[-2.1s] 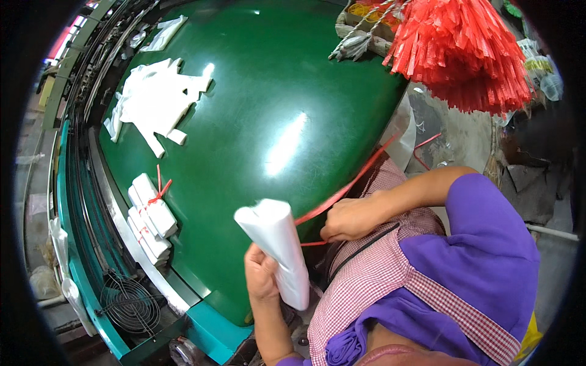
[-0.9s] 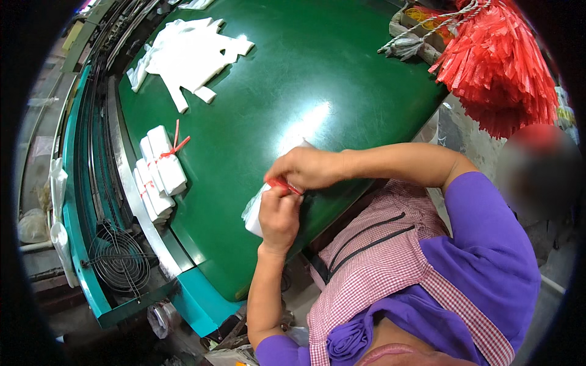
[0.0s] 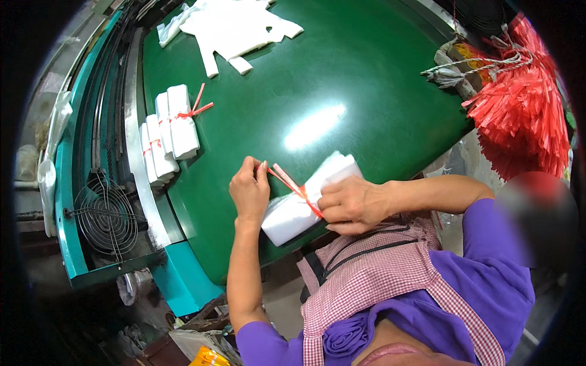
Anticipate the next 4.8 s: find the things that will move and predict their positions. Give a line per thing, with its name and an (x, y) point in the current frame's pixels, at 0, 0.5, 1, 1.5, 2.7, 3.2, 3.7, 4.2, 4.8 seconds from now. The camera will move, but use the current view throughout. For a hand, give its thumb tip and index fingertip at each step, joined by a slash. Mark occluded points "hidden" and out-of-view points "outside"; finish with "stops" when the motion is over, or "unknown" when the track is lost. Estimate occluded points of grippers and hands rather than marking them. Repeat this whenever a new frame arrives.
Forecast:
white plastic bag bundle: (309, 199) (220, 92) (195, 109) stops
red plastic ribbon: (301, 192) (220, 90) (200, 102) stops
white plastic bag bundle: (233, 26) (233, 26) (238, 30) (279, 110) (274, 88) (274, 85) (277, 79) (300, 137) (293, 136)
left hand: (263, 164)/(259, 170) (223, 145)/(210, 131) (226, 139)/(218, 125) (278, 146)/(273, 125) (280, 137)/(276, 120) (278, 139)/(273, 121) (284, 135)/(289, 125) (320, 230)/(325, 207) (308, 181)/(309, 165)
right hand: (334, 231)/(331, 218) (228, 106)/(222, 85) (252, 44)/(260, 39) (320, 170)/(301, 138) unknown

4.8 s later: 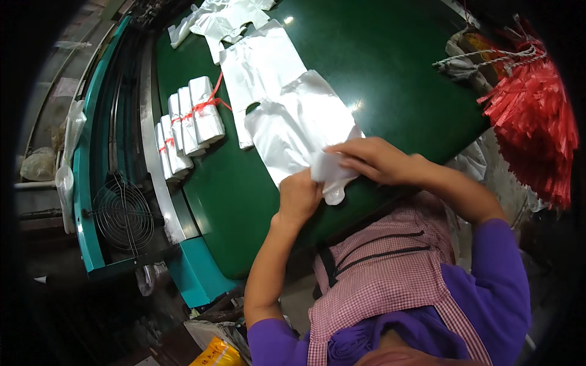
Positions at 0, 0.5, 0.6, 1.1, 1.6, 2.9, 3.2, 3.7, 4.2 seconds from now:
white plastic bag bundle: (302, 133) (322, 128) (311, 125) (319, 128) (336, 180) (348, 198) (345, 218) (334, 193) (345, 182)
red plastic ribbon: hidden hidden hidden hidden hidden (485, 70) (394, 122) (326, 168) (302, 167)
left hand: (319, 177)/(320, 161) (315, 176)/(319, 170) (303, 164)/(304, 161) (305, 173)/(308, 157) (303, 204)/(311, 192) (328, 200)/(324, 189) (319, 222)/(322, 201) (326, 178)/(324, 163) (315, 174)/(315, 177)
right hand: (349, 172)/(340, 163) (317, 150)/(309, 125) (308, 171)/(297, 140) (343, 198)/(332, 169) (353, 184)/(332, 184) (463, 76)/(454, 75) (353, 231)/(352, 228) (334, 179)/(323, 184) (330, 203)/(328, 202)

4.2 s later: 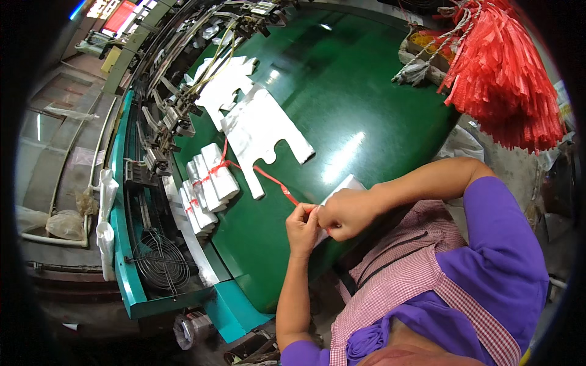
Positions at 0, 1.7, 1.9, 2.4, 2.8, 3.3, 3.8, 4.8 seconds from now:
white plastic bag bundle: (334, 206) (233, 170) stops
red plastic ribbon: (295, 201) (229, 164) stops
white plastic bag bundle: (258, 125) (287, 166) (301, 173) (309, 156) (308, 154) (319, 158) (326, 140) (342, 183)
left hand: (316, 207)/(317, 210) (282, 221)/(269, 209) (337, 260)/(332, 233) (309, 222)/(316, 212) (323, 197)/(321, 191) (337, 212)/(344, 199) (330, 193)/(328, 176) (328, 204)/(332, 188)
right hand: (331, 228)/(330, 228) (327, 195)/(325, 186) (366, 200)/(341, 182) (385, 186)/(367, 189) (365, 179)/(359, 176) (346, 181)/(331, 166) (340, 195)/(324, 175) (372, 183)/(351, 186)

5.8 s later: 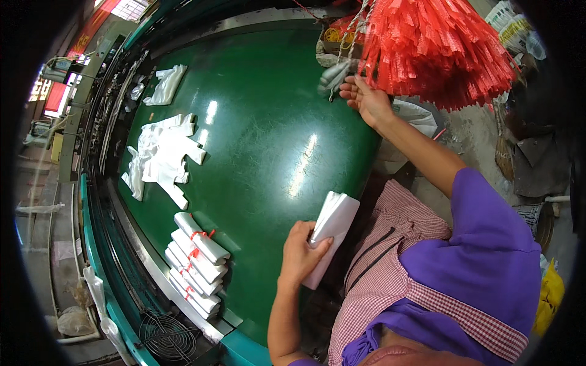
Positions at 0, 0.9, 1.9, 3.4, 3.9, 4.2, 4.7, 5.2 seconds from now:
white plastic bag bundle: (330, 236) (296, 250) (296, 258) (192, 224) stops
red plastic ribbon: (363, 66) (266, 224) (285, 264) (192, 219) stops
white plastic bag bundle: hidden hidden hidden (230, 183) (259, 197) (269, 212) (255, 211) (261, 220)
left hand: (327, 239)/(317, 226) (287, 245)/(280, 236) (253, 253)/(253, 257) (219, 234)/(205, 230) (323, 272)/(300, 247) (311, 283)/(310, 268) (285, 233)/(280, 222) (296, 242)/(291, 232)
right hand: (354, 78)/(345, 84) (278, 248)/(280, 254) (313, 269)/(307, 264) (272, 195)/(268, 185) (252, 199)/(234, 180) (361, 220)/(316, 212) (298, 220)/(296, 215) (293, 231)/(270, 215)

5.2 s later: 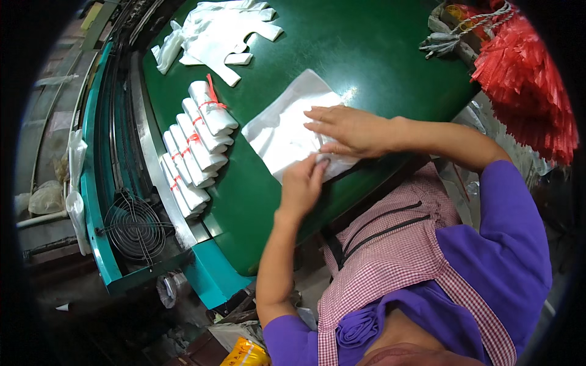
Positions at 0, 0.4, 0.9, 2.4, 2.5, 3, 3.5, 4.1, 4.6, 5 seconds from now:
white plastic bag bundle: (298, 128) (301, 123) (326, 166) (334, 171) (328, 180) (282, 174) (332, 178) (324, 164) (324, 175) (241, 84)
red plastic ribbon: hidden hidden hidden (473, 59) (446, 58) (318, 185) (308, 160) (329, 163) (309, 170) (236, 76)
left hand: (322, 169)/(323, 157) (322, 173)/(316, 152) (315, 200)/(323, 186) (330, 177)/(322, 168) (326, 184)/(319, 174) (287, 182)/(284, 165) (321, 172)/(314, 153) (328, 178)/(327, 176) (276, 151)/(275, 152) (244, 146)/(247, 146)
right hand: (328, 155)/(310, 128) (341, 172)/(323, 153) (350, 150)/(327, 139) (457, 70)/(444, 70) (408, 84)/(398, 93) (373, 207)/(370, 201) (333, 166)/(325, 169) (323, 164)/(317, 166) (338, 189)/(326, 179) (247, 93)/(242, 77)

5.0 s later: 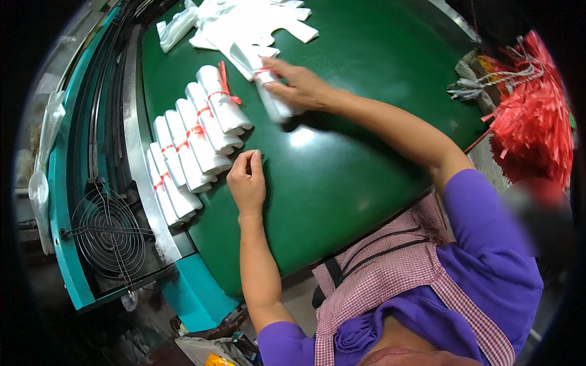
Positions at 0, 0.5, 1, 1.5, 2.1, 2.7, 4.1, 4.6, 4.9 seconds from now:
white plastic bag bundle: (266, 82) (236, 91) stops
red plastic ribbon: (263, 71) (239, 84) stops
white plastic bag bundle: (247, 18) (254, 34) (310, 98) (341, 132) (354, 131) (345, 140) (365, 197) (370, 197) (380, 197)
left hand: (252, 153)/(253, 153) (262, 155)/(261, 157) (261, 157)/(257, 153) (337, 250)/(341, 213) (313, 219)/(327, 209) (342, 208)/(350, 194) (326, 228)/(337, 214) (335, 216)/(343, 200) (347, 229)/(355, 210)
right hand: (269, 93)/(265, 75) (264, 43)/(272, 34) (341, 145)/(349, 124) (317, 133)/(306, 100) (405, 185)/(392, 179) (357, 186)/(352, 177) (384, 185)/(359, 177) (394, 196)/(372, 190) (381, 229)/(375, 205)

